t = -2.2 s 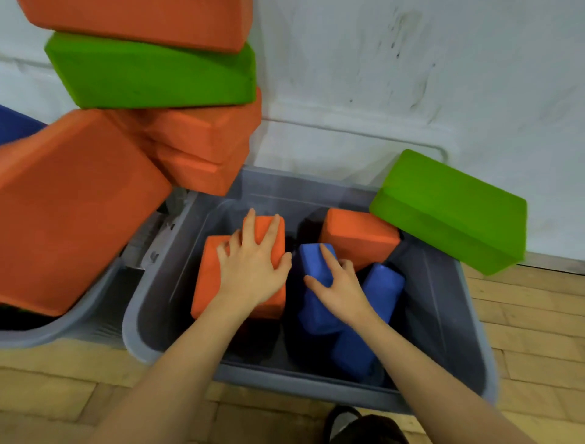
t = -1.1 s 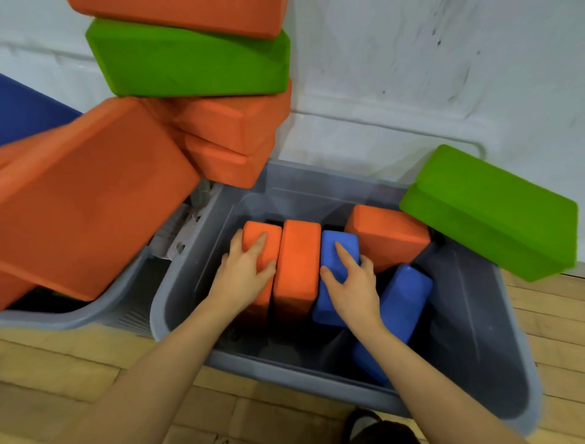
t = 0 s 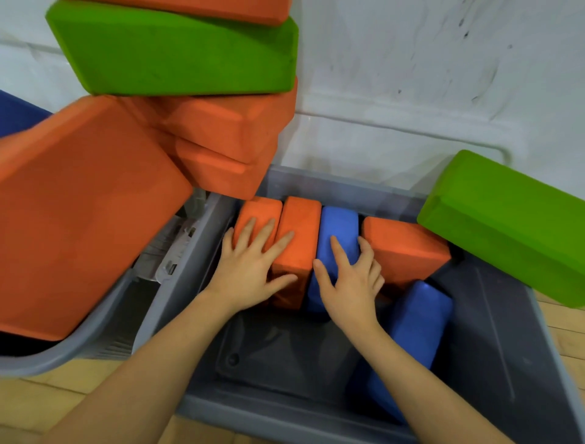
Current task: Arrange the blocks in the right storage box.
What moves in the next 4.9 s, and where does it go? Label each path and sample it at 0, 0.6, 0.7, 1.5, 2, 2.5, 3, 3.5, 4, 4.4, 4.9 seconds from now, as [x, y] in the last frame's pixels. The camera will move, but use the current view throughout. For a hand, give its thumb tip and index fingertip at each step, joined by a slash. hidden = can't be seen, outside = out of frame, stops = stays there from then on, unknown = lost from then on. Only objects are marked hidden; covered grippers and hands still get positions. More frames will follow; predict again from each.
orange foam block: [256, 231] [252, 229] [252, 229] [265, 221] stops
orange foam block: [405, 251] [405, 251] [405, 251] [405, 251] [405, 251] [414, 256] [407, 263] stops
green foam block: [510, 227] [510, 227] [510, 227] [510, 227] [510, 227] [510, 227] [515, 220] [507, 202] [313, 193] [175, 293] [211, 304]
left hand: [294, 276]/[288, 236] [287, 285]/[297, 229] [288, 283]/[298, 232] [322, 271]/[315, 238] [394, 260]/[389, 215] [405, 249]/[393, 209] [469, 204]/[437, 181] [488, 188]/[442, 153] [303, 225]/[257, 134] [151, 377]/[132, 284] [209, 379]/[186, 289]
right hand: [315, 257]/[331, 234] [320, 285]/[328, 238] [320, 284]/[327, 240] [375, 277]/[376, 249] [381, 316]/[420, 284] [418, 295]/[430, 279] [495, 255]/[516, 221] [493, 251]/[524, 210] [283, 289]/[345, 159] [195, 299]/[223, 209] [221, 293]/[224, 239]

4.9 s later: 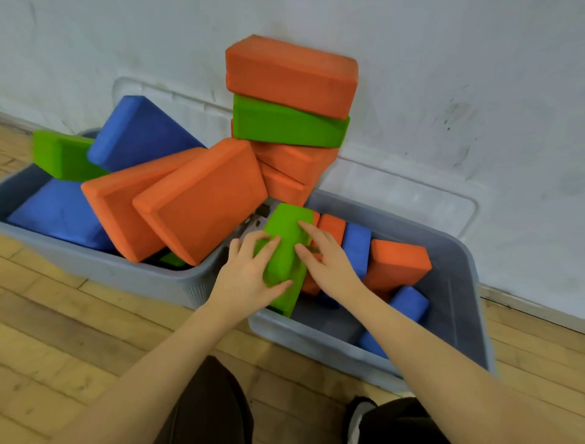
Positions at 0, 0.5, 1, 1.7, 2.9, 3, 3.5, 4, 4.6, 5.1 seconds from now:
blue foam block: [399, 317] [399, 317] [399, 317] [390, 329] [387, 327] [387, 327] [403, 315] [403, 281] [376, 294] [378, 294]
orange foam block: [398, 265] [398, 265] [398, 265] [398, 265] [402, 257] [401, 256] [402, 254] [419, 251] [405, 264] [409, 268]
green foam block: [285, 255] [297, 257] [291, 262] [332, 264] stops
left hand: [291, 281]/[278, 242] [308, 279]/[294, 238] [292, 279]/[282, 251] [389, 269]/[396, 245] [390, 253]/[402, 240] [389, 251]/[401, 236] [392, 249]/[396, 234] [405, 251]/[393, 245] [395, 306]/[390, 272] [390, 304]/[381, 286]
right hand: [296, 246]/[298, 221] [310, 261]/[312, 242] [307, 260]/[302, 246] [386, 295]/[417, 283] [387, 293]/[409, 278] [388, 294]/[410, 278] [403, 294]/[429, 278] [396, 282]/[421, 269] [412, 278]/[424, 250] [403, 281]/[415, 260]

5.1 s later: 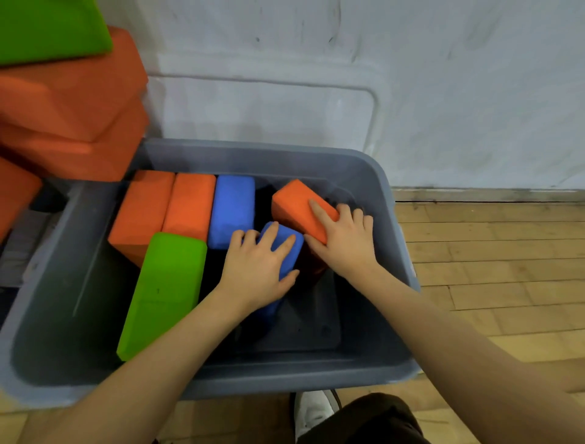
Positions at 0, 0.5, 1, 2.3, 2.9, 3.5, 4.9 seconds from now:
blue foam block: [275, 265] [275, 258] [277, 224] [276, 216] [268, 228] stops
orange foam block: [306, 216] [327, 226] [328, 221] [315, 213] [315, 216] [303, 233] [303, 233]
green foam block: [164, 293] [164, 293] [164, 293] [164, 293] [164, 293] [133, 316] [134, 290]
left hand: [292, 275]/[282, 249] [294, 262]/[283, 236] [295, 210]/[285, 187] [290, 239]/[270, 190] [273, 230]/[265, 201] [164, 285]/[153, 231] [143, 304]/[122, 263]
right hand: [307, 233]/[316, 198] [316, 245]/[328, 207] [314, 233]/[334, 199] [303, 217]/[313, 195] [300, 223]/[307, 198] [190, 284]/[188, 249] [147, 219]/[138, 205]

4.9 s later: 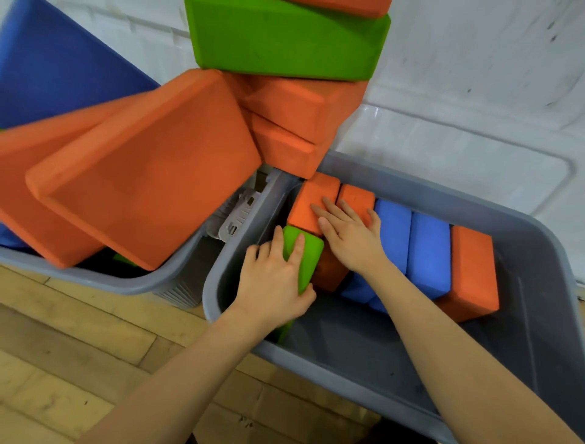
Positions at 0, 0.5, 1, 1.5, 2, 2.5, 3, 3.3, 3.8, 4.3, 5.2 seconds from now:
green foam block: [294, 273] [292, 274] [289, 284] [285, 272] stops
orange foam block: [347, 6] [347, 6] [347, 6] [347, 6] outside outside outside [529, 98] [438, 99] [477, 69] [537, 202]
green foam block: [285, 38] [285, 38] [285, 38] [285, 38] [285, 38] [285, 38] [285, 38] [278, 42] [266, 58] [314, 0] [426, 177]
left hand: [306, 289]/[289, 246] [312, 263]/[289, 229] [310, 264]/[294, 225] [291, 85]/[270, 40] outside outside outside [411, 29]/[392, 10] [342, 86]/[357, 11] [436, 3]/outside [500, 179]/[464, 97]
right hand: [320, 216]/[311, 202] [309, 231]/[310, 209] [317, 231]/[318, 211] [360, 42]/outside outside outside unknown

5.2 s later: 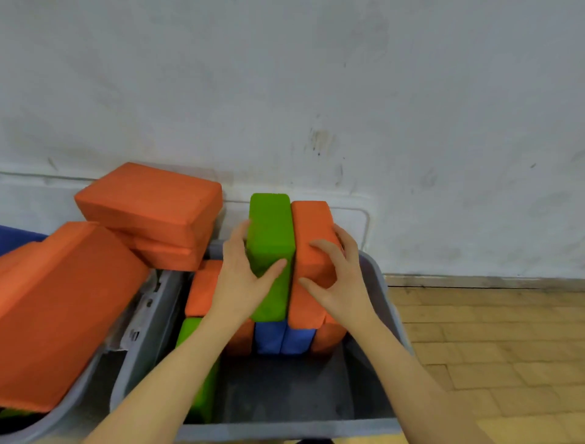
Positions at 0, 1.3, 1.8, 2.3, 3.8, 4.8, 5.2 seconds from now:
orange foam block: [313, 262] [277, 349] [277, 353] [270, 360] [272, 367] stops
green foam block: [271, 253] [224, 348] [229, 352] [229, 356] [229, 368] stops
orange foam block: [152, 201] [152, 201] [152, 201] [152, 201] [152, 201] [188, 188] [257, 207]
left hand: [287, 257]/[255, 219] [243, 372]/[232, 301] [240, 388]/[237, 336] [236, 359]/[228, 333] [184, 249]/[168, 215] [204, 212]/[186, 184] [259, 241]/[250, 212]
right hand: [301, 278]/[310, 240] [255, 369]/[275, 309] [258, 401]/[275, 349] [271, 364]/[276, 336] [203, 242]/[210, 210] [220, 213]/[224, 178] [269, 231]/[275, 205]

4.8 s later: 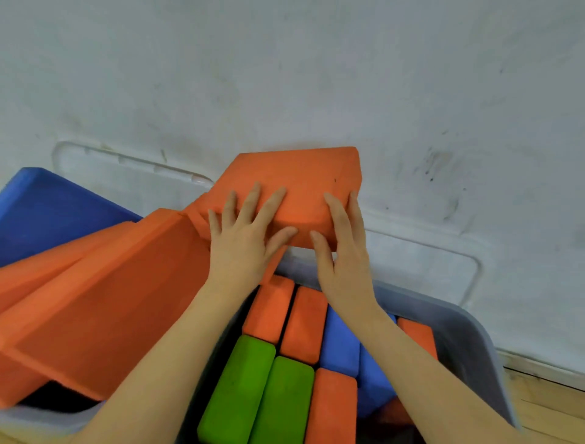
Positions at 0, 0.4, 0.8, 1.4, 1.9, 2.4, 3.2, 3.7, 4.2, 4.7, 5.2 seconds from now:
orange foam block: [288, 194] [363, 230] [349, 250] [311, 277] [318, 275] [438, 316] outside outside outside outside outside
orange foam block: [203, 215] [203, 215] [203, 215] [236, 232] [243, 215] [401, 274] outside outside outside outside outside
left hand: [295, 225]/[280, 190] [354, 274]/[346, 234] [325, 279]/[323, 250] [272, 290]/[257, 249] [273, 246]/[248, 212] [408, 289]/[358, 244] outside/[482, 407] [483, 431]/[450, 360] outside/[427, 434] outside [416, 394]/[405, 357]
right hand: [314, 229]/[327, 189] [375, 265]/[387, 233] [339, 266]/[353, 225] [301, 264]/[317, 232] [306, 264]/[323, 223] [424, 309]/[445, 260] outside outside/[564, 389] outside/[514, 422] outside [446, 405]/[447, 371]

